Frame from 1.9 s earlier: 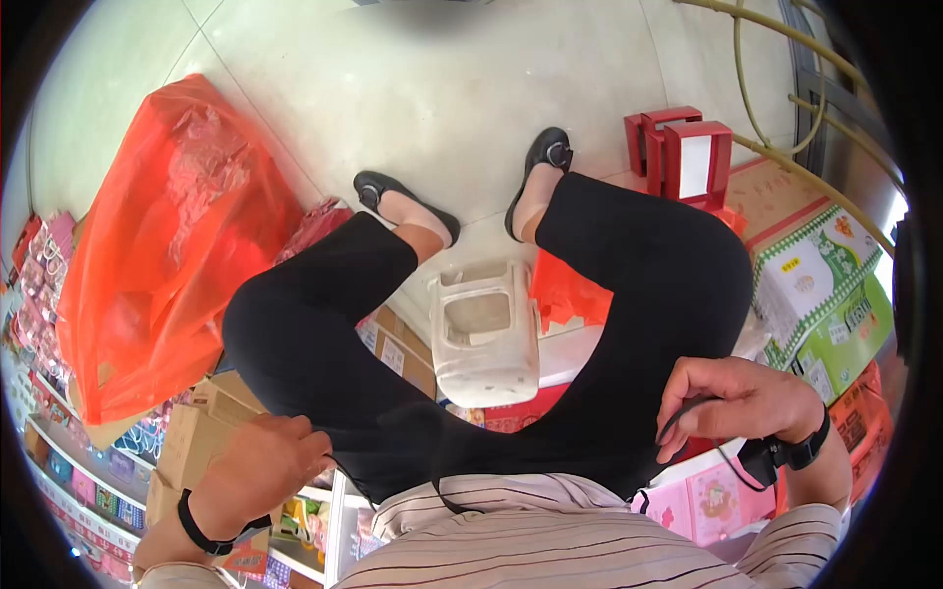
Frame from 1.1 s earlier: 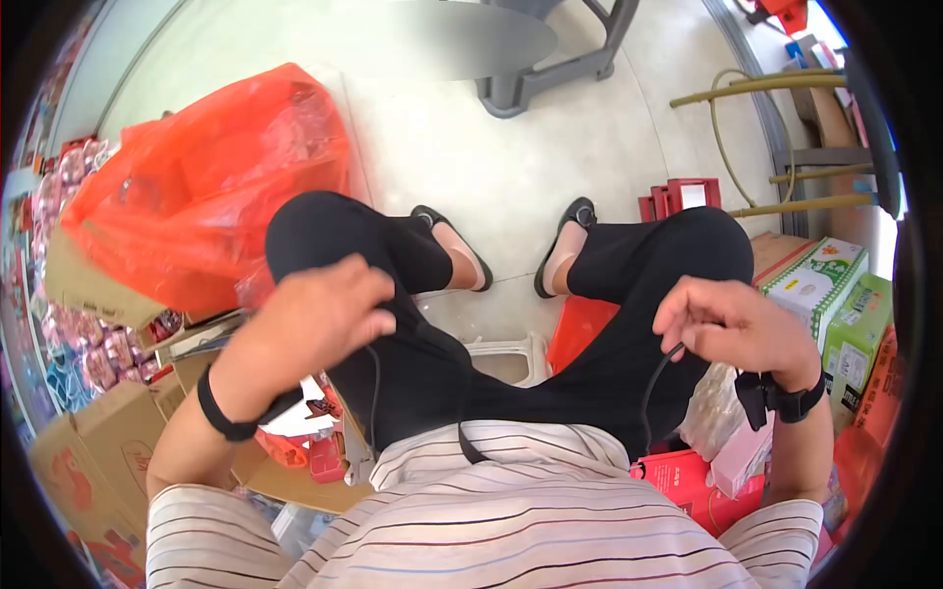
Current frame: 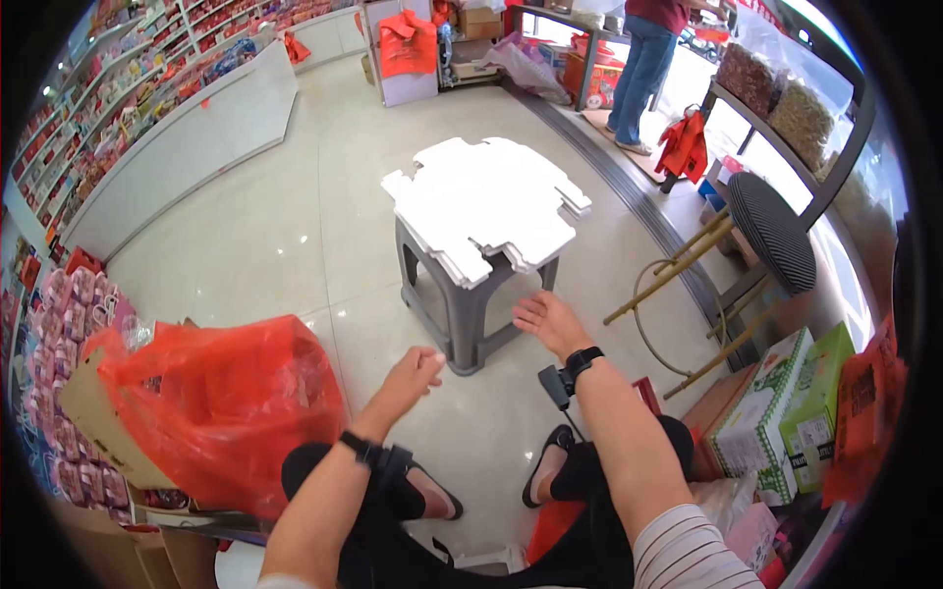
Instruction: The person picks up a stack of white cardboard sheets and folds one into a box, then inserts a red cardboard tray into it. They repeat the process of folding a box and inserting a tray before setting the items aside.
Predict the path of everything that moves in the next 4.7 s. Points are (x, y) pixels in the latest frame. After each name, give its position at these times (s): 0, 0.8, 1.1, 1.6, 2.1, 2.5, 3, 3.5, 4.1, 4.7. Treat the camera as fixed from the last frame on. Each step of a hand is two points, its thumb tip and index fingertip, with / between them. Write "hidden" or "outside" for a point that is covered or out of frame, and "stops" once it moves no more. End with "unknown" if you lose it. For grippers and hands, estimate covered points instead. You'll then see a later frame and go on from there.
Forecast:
grey plastic stool: (471, 287) (467, 388) (453, 439) (496, 440) stops
stack of white cardboard sheets: (483, 203) (479, 292) (470, 352) (473, 342) stops
white and red cardboard box sheet: (483, 200) (479, 289) (471, 349) (473, 338) stops
empty red plastic bag: (554, 527) (554, 527) (554, 527) (554, 527) (621, 491) (653, 522) (780, 584) hidden (760, 529) (757, 524)
left hand: (441, 355)/(435, 357) (370, 405)/(372, 397) (352, 429)/(356, 416) (370, 400)/(341, 370) (383, 397)/(356, 370) (380, 393)/(356, 365) (376, 388)/(358, 362) (375, 395)/(359, 369) (372, 399)/(356, 371) (357, 423)/(336, 400)
right hand: (539, 290)/(527, 295) (486, 374)/(472, 366) (468, 432)/(452, 423) (687, 430)/(660, 424) (628, 489)/(648, 476) (663, 533)/(668, 510) unknown

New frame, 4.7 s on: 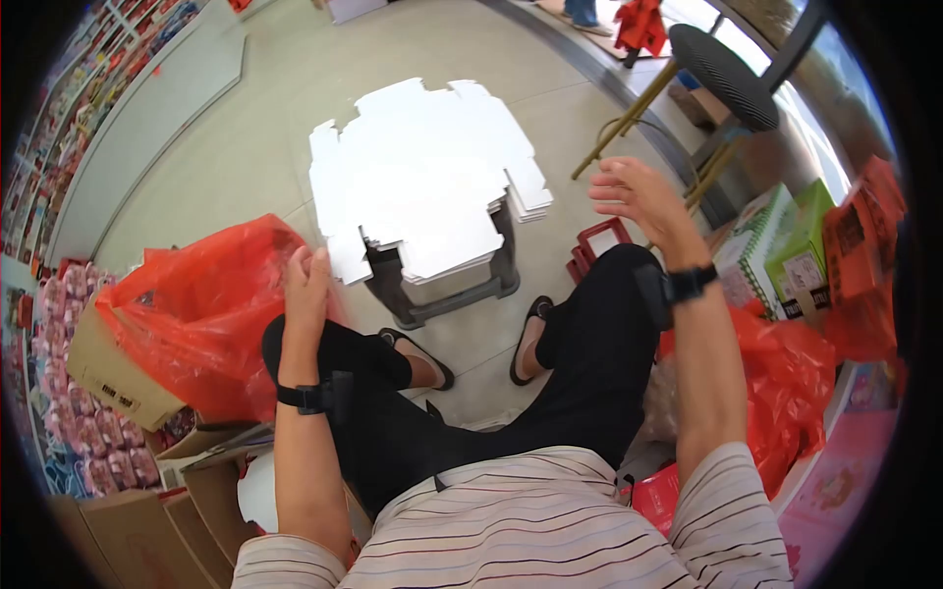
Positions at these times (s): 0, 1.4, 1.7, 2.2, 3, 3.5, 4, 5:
grey plastic stool: (445, 283) (496, 301) (457, 319) (409, 319) (432, 338) (432, 327) (448, 313) (444, 312)
stack of white cardboard sheets: (424, 177) (444, 208) (437, 216) (419, 216) (419, 213) (415, 215) (415, 211) (414, 204)
white and red cardboard box sheet: (424, 174) (443, 204) (436, 213) (419, 212) (419, 209) (415, 212) (415, 208) (414, 201)
left hand: (320, 255)/(303, 248) (327, 247)/(342, 252) (308, 230)/(322, 233) (294, 253)/(331, 254) (287, 220)/(323, 213) (285, 219)/(311, 218) (305, 226)/(319, 241) (308, 222)/(322, 238)
right hand: (614, 165)/(601, 169) (529, 221)/(511, 232) (504, 251)/(487, 254) (507, 227)/(490, 227) (482, 267)/(471, 262) (468, 282)/(451, 281) (558, 226)/(527, 237) (528, 218)/(521, 225)

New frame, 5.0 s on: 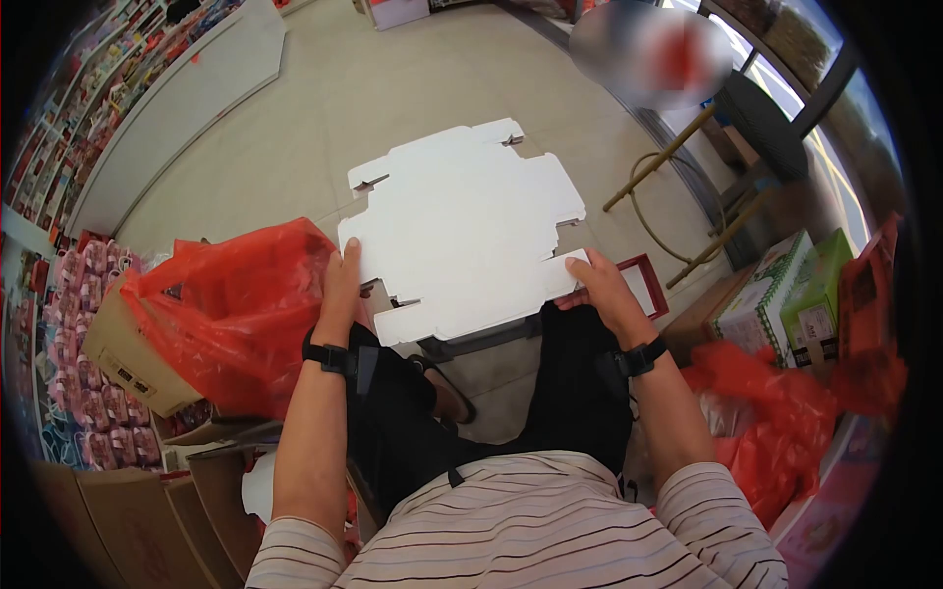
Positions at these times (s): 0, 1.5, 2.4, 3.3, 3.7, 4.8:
grey plastic stool: (479, 339) (505, 323) (516, 328) (473, 342) stops
stack of white cardboard sheets: (460, 233) (472, 243) (464, 241) (446, 304) stops
white and red cardboard box sheet: (460, 230) (446, 238) (449, 238) (441, 240) (437, 240) (438, 225)
left hand: (353, 239)/(363, 254) (354, 303)/(378, 302) (376, 300)/(389, 298) (430, 345)/(401, 299) (443, 346)/(430, 309) (415, 265)/(401, 274)
right hand: (569, 260)/(561, 264) (527, 260)/(531, 268) (536, 254)/(535, 256) (538, 296)/(539, 257) (519, 318)/(507, 281) (493, 241)/(502, 237)

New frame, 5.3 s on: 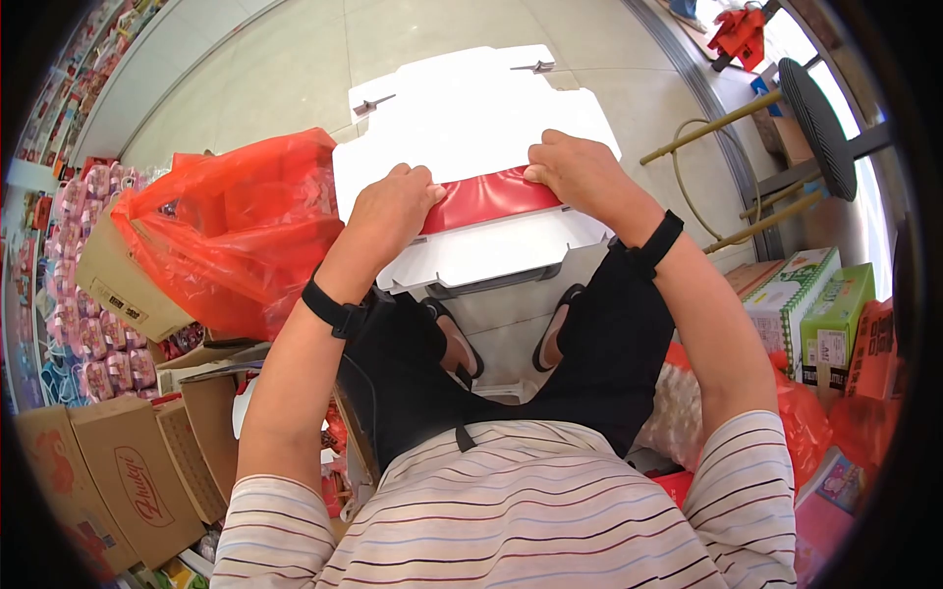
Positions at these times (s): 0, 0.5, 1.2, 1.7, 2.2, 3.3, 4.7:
white and red cardboard box sheet: (474, 141) (471, 139) (471, 135) (468, 122) (467, 112) (471, 121) (480, 176)
left hand: (438, 187)/(419, 196) (440, 184)/(414, 192) (465, 223)/(461, 188) (462, 200)/(456, 184) (453, 149)/(448, 143) (449, 244)/(433, 185) (455, 223)/(462, 213)
right hand: (532, 172)/(543, 172) (529, 169)/(540, 169) (532, 173)/(546, 164) (528, 192)/(533, 181) (516, 143)/(514, 133) (559, 203)/(561, 163) (547, 265)/(533, 254)

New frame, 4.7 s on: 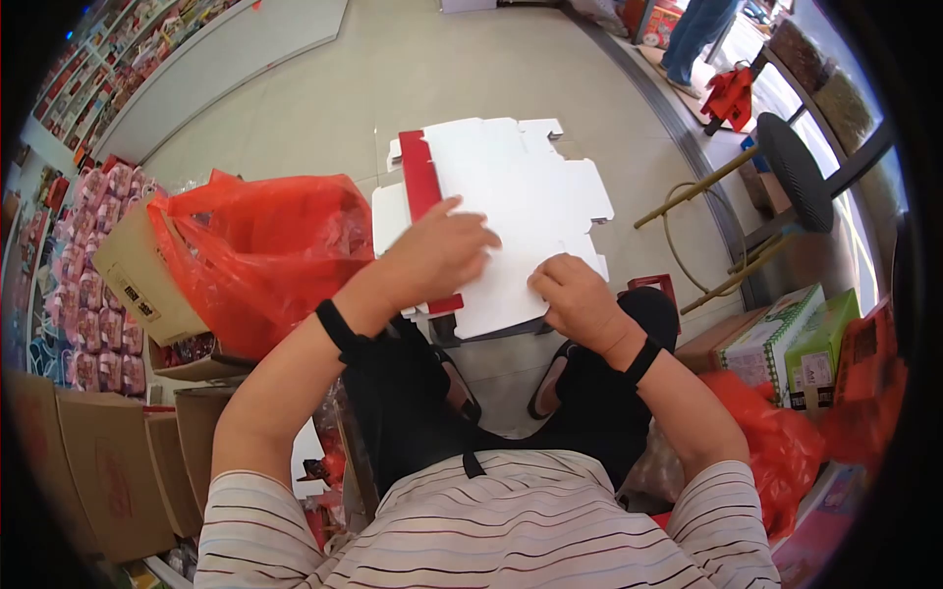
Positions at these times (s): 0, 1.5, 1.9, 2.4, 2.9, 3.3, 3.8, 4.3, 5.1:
white and red cardboard box sheet: (501, 221) (491, 196) (493, 195) (492, 190) (491, 179) (488, 177) (497, 182) (502, 179) (524, 178)
left hand: (480, 254)/(486, 247) (464, 246)/(438, 258) (459, 256)/(438, 246) (463, 266)/(462, 248) (461, 234)/(451, 231) (455, 225)/(446, 203) (470, 262)/(477, 230) (451, 256)/(445, 225) (482, 211)/(492, 210)
right hand: (551, 298)/(540, 286) (520, 248)/(544, 248) (518, 250)/(540, 249) (521, 268)/(527, 243) (523, 228)/(540, 230) (528, 223)/(540, 201) (507, 272)/(511, 233) (541, 265)/(543, 231) (615, 207)/(615, 191)

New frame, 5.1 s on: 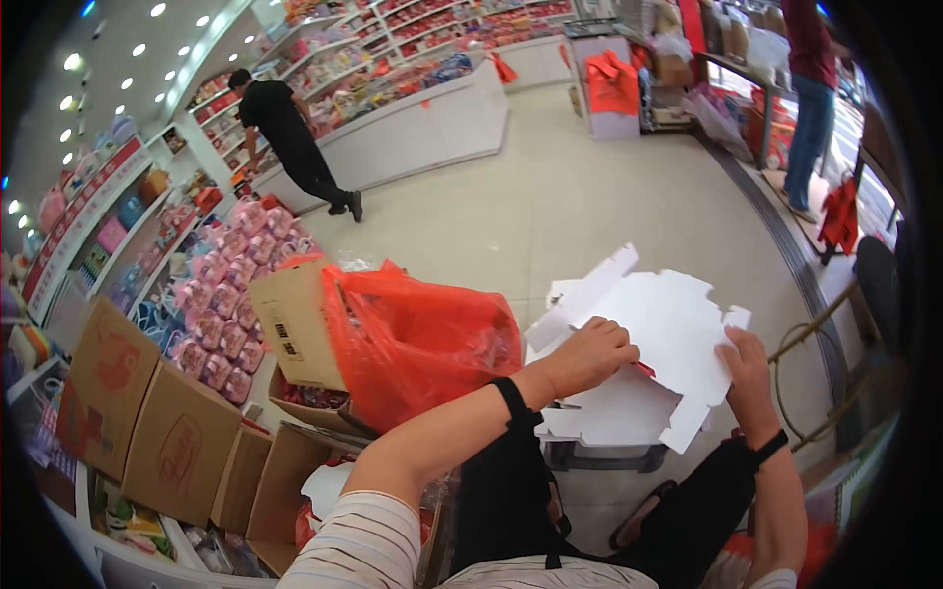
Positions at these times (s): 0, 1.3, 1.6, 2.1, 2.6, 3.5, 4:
white and red cardboard box sheet: (656, 336) (636, 360) (636, 360) (634, 367) (632, 362) (631, 350) (630, 348)
left hand: (619, 361)/(627, 361) (571, 417)/(573, 395) (561, 415)/(569, 393) (566, 433)/(567, 401) (619, 440)/(625, 397) (595, 384)/(573, 386) (594, 382)/(578, 386)
right hand: (723, 364)/(725, 350) (656, 429)/(665, 397) (682, 420)/(687, 392) (673, 427)/(669, 411) (670, 429)/(667, 417) (659, 391)/(672, 388) (655, 386)/(668, 388)

